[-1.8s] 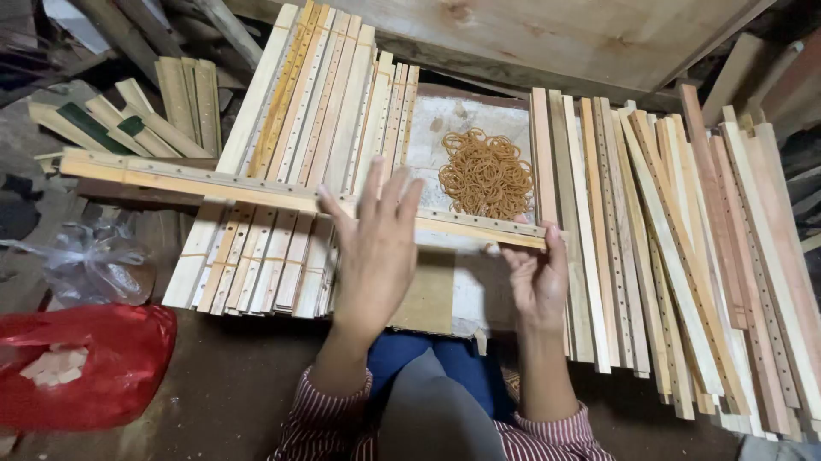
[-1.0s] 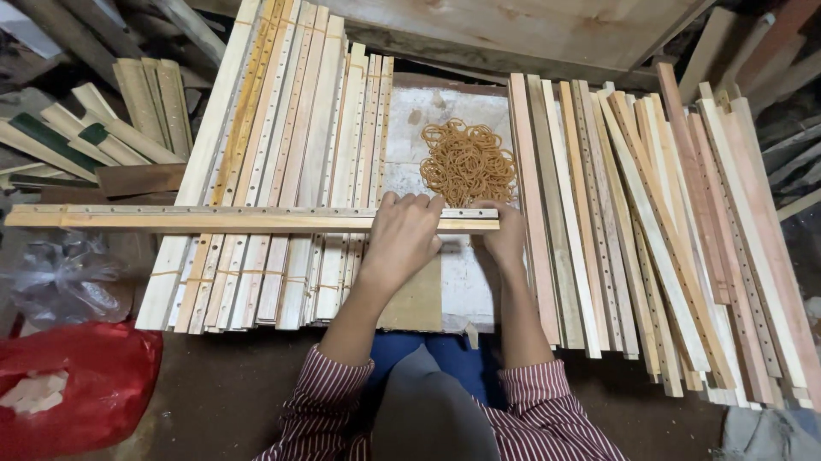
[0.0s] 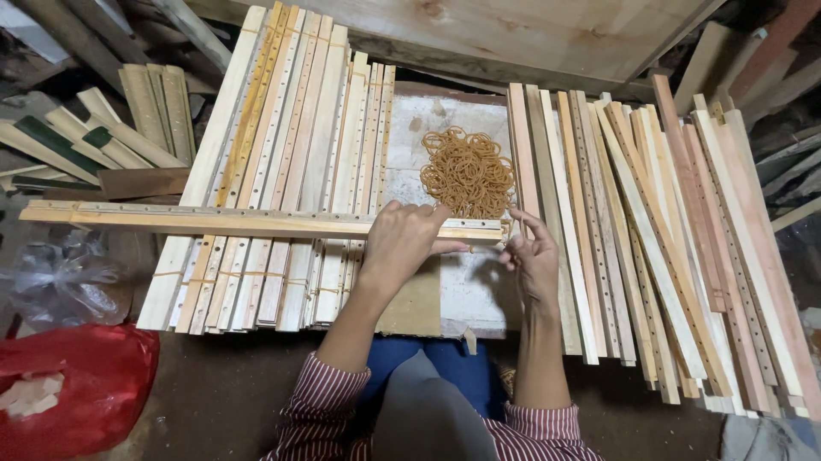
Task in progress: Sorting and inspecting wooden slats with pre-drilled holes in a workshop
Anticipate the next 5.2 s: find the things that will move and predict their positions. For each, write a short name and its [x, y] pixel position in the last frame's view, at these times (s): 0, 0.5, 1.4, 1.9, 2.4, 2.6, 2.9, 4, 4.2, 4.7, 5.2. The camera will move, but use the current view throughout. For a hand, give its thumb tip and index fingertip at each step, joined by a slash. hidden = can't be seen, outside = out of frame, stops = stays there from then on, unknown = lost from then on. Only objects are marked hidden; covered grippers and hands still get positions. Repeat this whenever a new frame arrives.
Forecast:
bundle of drilled slats with a grey side: [263, 223] [283, 223] [293, 229] [382, 130] [466, 136] [493, 140] [513, 138] [381, 171] [365, 167] [359, 169] [348, 181]
tan rubber band: [505, 232] [479, 241] [488, 255] hidden hidden hidden hidden hidden hidden hidden hidden
left hand: [459, 245]/[438, 219] [464, 242]/[468, 208] [462, 270]/[462, 238] [517, 260]/[516, 205] [506, 238]/[489, 213] [509, 249]/[497, 221] [501, 261]/[494, 233] [387, 253]/[374, 239] [374, 266]/[348, 249] [381, 274]/[352, 252] [411, 280]/[377, 244]
right hand: [513, 236]/[516, 209] [444, 275]/[451, 263] [485, 270]/[491, 241] [517, 277]/[539, 254] [490, 279]/[514, 266] [486, 279]/[508, 260] [473, 296]/[496, 302] [375, 258]/[389, 231] [349, 272]/[367, 229] [347, 257]/[357, 225] [373, 283]/[370, 242]

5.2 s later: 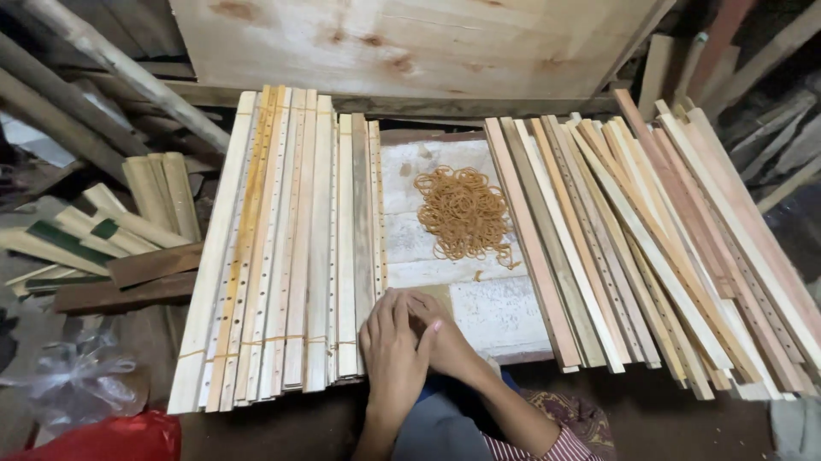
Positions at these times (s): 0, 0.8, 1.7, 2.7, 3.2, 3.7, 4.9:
orange and white drilled slat bundle: [654, 243] [675, 213] [676, 228] [650, 256] [678, 243] [399, 285] [334, 286]
left hand: [439, 326]/[401, 295] [643, 349]/[637, 309] [682, 316]/[661, 302] [646, 332]/[631, 322] [519, 343]/[533, 297] [285, 323]/[282, 292] [494, 296]/[481, 273]
right hand: [402, 334]/[394, 294] [724, 331]/[729, 320] [683, 338]/[708, 322] [667, 314]/[650, 297] [646, 253]/[656, 231] [596, 250]/[586, 234] [532, 245]/[529, 237]

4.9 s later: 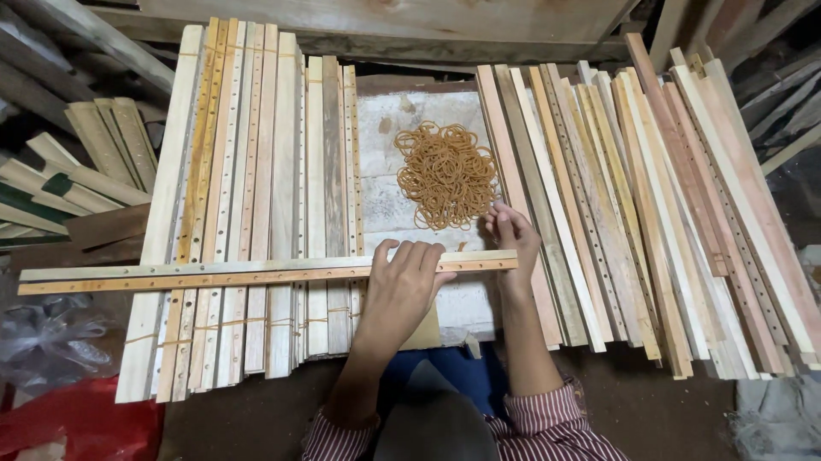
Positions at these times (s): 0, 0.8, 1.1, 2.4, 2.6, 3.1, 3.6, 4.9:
orange and white drilled slat bundle: [269, 271] [263, 271] [268, 274] [285, 271] [292, 272] [287, 278] [283, 263] [440, 134]
tan rubber band: hidden hidden [477, 222] [495, 257] [469, 263] [503, 277] [497, 282] hidden
left hand: [454, 274]/[440, 250] [451, 271]/[438, 246] [453, 276]/[440, 251] [457, 273]/[445, 245] [461, 267]/[468, 237] [461, 280]/[469, 257] [456, 288]/[470, 271] [495, 244]/[481, 217]
right hand: [502, 213]/[499, 204] [503, 232]/[492, 221] [469, 210]/[475, 205] [481, 280]/[483, 239] [435, 312]/[446, 313] [561, 272]/[537, 276] [509, 285]/[508, 272] [481, 290]/[503, 261]

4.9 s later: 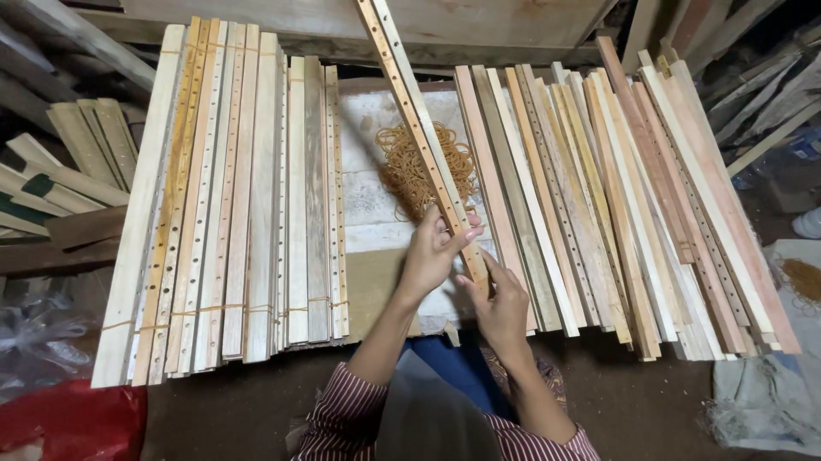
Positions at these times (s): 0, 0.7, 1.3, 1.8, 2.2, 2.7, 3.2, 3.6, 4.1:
orange and white drilled slat bundle: [421, 128] [465, 138] [593, 227] [315, 248] [220, 259] [225, 263] [230, 262] stops
tan rubber band: hidden hidden hidden hidden hidden hidden [446, 192] [458, 201] [480, 226]
left hand: [474, 233]/[460, 208] [475, 244]/[468, 210] [492, 297]/[490, 259] [215, 287]/[227, 242] [408, 265]/[398, 225] [408, 263]/[403, 238] [407, 262]/[404, 239] [410, 258]/[401, 237] [412, 246]/[405, 224]
right hand: [461, 279]/[483, 251] [456, 285]/[467, 265] [585, 231]/[586, 207] [541, 219]/[532, 196] [447, 237]/[442, 236] [449, 190]/[451, 186] [442, 190]/[442, 189] [459, 188]/[458, 188] [489, 208]/[485, 195]

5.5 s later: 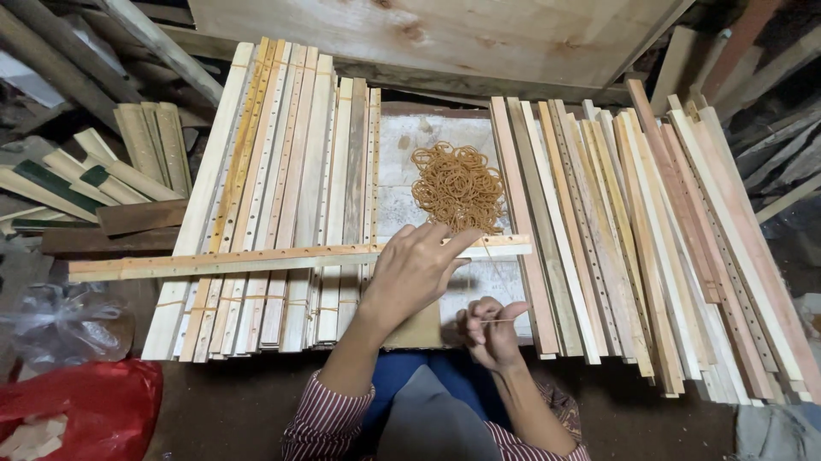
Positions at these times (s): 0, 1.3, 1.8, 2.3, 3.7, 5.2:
orange and white drilled slat bundle: [303, 257] [474, 136] [497, 156] [418, 193] [374, 201] [370, 198]
left hand: [460, 258]/[472, 236] [501, 268]/[490, 246] [487, 286]/[481, 263] [420, 291]/[410, 265] [410, 279]/[388, 254] [644, 316]/[640, 291]
right hand: [528, 305]/[475, 311] [496, 286]/[495, 275] [476, 314]/[476, 322] [412, 319]/[422, 283] [385, 303]/[381, 273] [651, 325]/[665, 318]

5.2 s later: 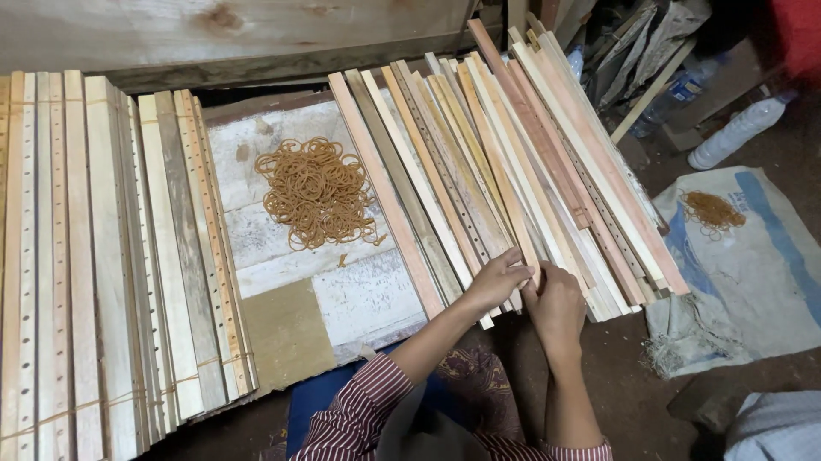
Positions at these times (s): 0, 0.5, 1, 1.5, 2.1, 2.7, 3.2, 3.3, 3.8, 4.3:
yellow-tan drilled slat bundle: [500, 179] [501, 177] [483, 223] [474, 245] [113, 350] [85, 370] [90, 367] [91, 366] [78, 372] [97, 370]
tan rubber band: hidden hidden hidden hidden hidden hidden hidden [336, 227] [356, 240] [347, 281]
left hand: [521, 275]/[516, 249] [531, 275]/[515, 249] [503, 280]/[490, 257] [370, 349]/[368, 297] [16, 422]/outside [320, 292]/[301, 274] [319, 295]/[305, 277] [318, 295]/[304, 278] [316, 295]/[301, 277] [318, 304]/[307, 272]
right hand: [530, 282]/[542, 269] [531, 276]/[542, 266] [499, 312]/[512, 287] [483, 234]/[488, 205] [382, 229]/[386, 215] [352, 262]/[355, 251] [330, 225]/[334, 217] [333, 225]/[333, 222] [381, 237]/[377, 232] [332, 310]/[332, 267]

